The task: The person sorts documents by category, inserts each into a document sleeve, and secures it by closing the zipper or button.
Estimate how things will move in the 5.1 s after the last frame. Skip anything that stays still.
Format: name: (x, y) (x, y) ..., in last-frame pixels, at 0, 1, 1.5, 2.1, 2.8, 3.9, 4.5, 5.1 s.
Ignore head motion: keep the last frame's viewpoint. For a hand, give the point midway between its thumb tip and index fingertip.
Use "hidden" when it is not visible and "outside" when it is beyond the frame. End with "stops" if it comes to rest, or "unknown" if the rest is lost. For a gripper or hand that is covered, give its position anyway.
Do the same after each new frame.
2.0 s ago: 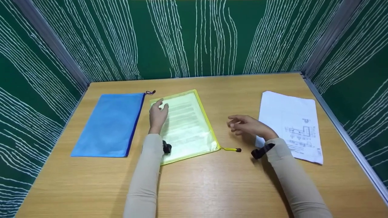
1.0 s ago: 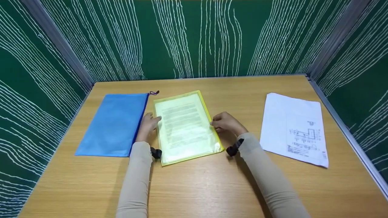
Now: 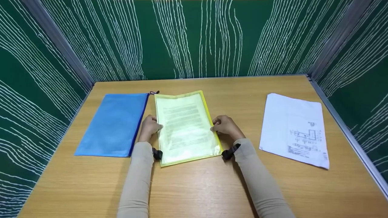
yellow zip document sleeve: (186, 127) (199, 125) (211, 125) (220, 125) stops
left hand: (167, 123) (181, 115) (192, 113) (201, 114) (205, 118) (199, 114) (174, 111) (154, 116)
right hand: (219, 126) (234, 126) (246, 126) (256, 126) (259, 129) (279, 108) (310, 112) (319, 122)

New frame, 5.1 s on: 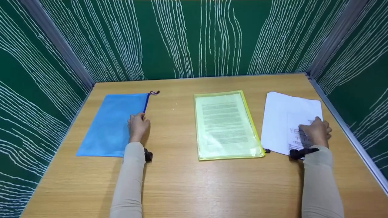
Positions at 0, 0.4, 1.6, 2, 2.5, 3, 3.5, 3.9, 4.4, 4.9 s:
blue zip document sleeve: (116, 124) (116, 124) (116, 124) (116, 124) (116, 124) (127, 126) (138, 127) (147, 127) (156, 126) (161, 127)
white paper with diagram: (293, 125) (291, 125) hidden (293, 119) (282, 118) (272, 119) (266, 117) (259, 116) (251, 117) (242, 116)
left hand: (155, 115) (151, 119) (151, 119) (149, 119) (149, 119) (161, 118) (173, 118) (180, 117) (188, 116) (191, 116)

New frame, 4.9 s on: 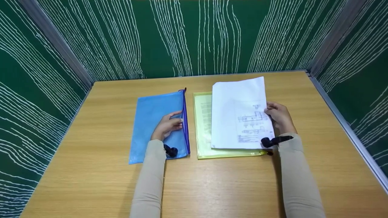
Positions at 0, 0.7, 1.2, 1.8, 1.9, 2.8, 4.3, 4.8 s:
blue zip document sleeve: (159, 125) (163, 125) (165, 125) stops
white paper with diagram: (241, 114) (223, 117) (223, 116) (221, 116) (219, 117) (215, 121) (210, 122) (207, 122)
left hand: (190, 115) (194, 115) (195, 115) (195, 115) (195, 115) (195, 115) (198, 115) (198, 115)
right hand: (272, 105) (253, 106) (253, 106) (251, 106) (250, 107) (246, 110) (232, 111) (227, 113)

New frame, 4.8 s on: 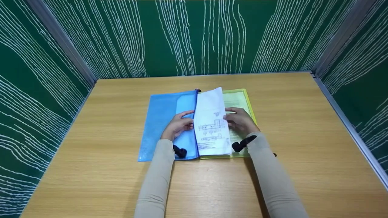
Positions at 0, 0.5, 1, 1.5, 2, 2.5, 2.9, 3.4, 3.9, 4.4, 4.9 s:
white paper with diagram: (210, 122) (208, 122) (206, 122) (204, 122) (203, 122) (201, 123) (200, 123) (200, 124) stops
left hand: (202, 115) (202, 115) (203, 115) (204, 114) (204, 114) (205, 114) (205, 114) (205, 114) (206, 115) (207, 117) (208, 119)
right hand: (231, 113) (226, 114) (223, 115) (218, 115) (213, 115) (210, 116) (209, 116) (207, 117) (207, 118) (208, 119) (212, 119)

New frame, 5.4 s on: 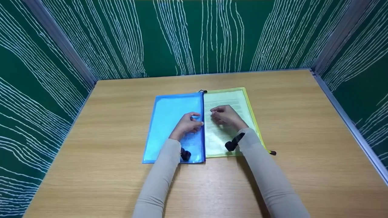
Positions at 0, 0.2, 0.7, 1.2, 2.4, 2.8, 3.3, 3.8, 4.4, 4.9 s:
left hand: (210, 117) (207, 112) (202, 102) (204, 102) unknown
right hand: (219, 111) (222, 108) (224, 99) (221, 93) (212, 95) (214, 97) (219, 98) (220, 101) (220, 104) (221, 106)

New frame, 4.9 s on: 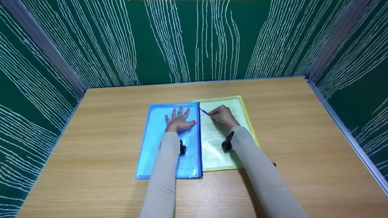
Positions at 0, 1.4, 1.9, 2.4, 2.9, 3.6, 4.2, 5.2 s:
right hand: (217, 115) (219, 120) (219, 122) (217, 123) (214, 124) (215, 127) (215, 129) (218, 136)

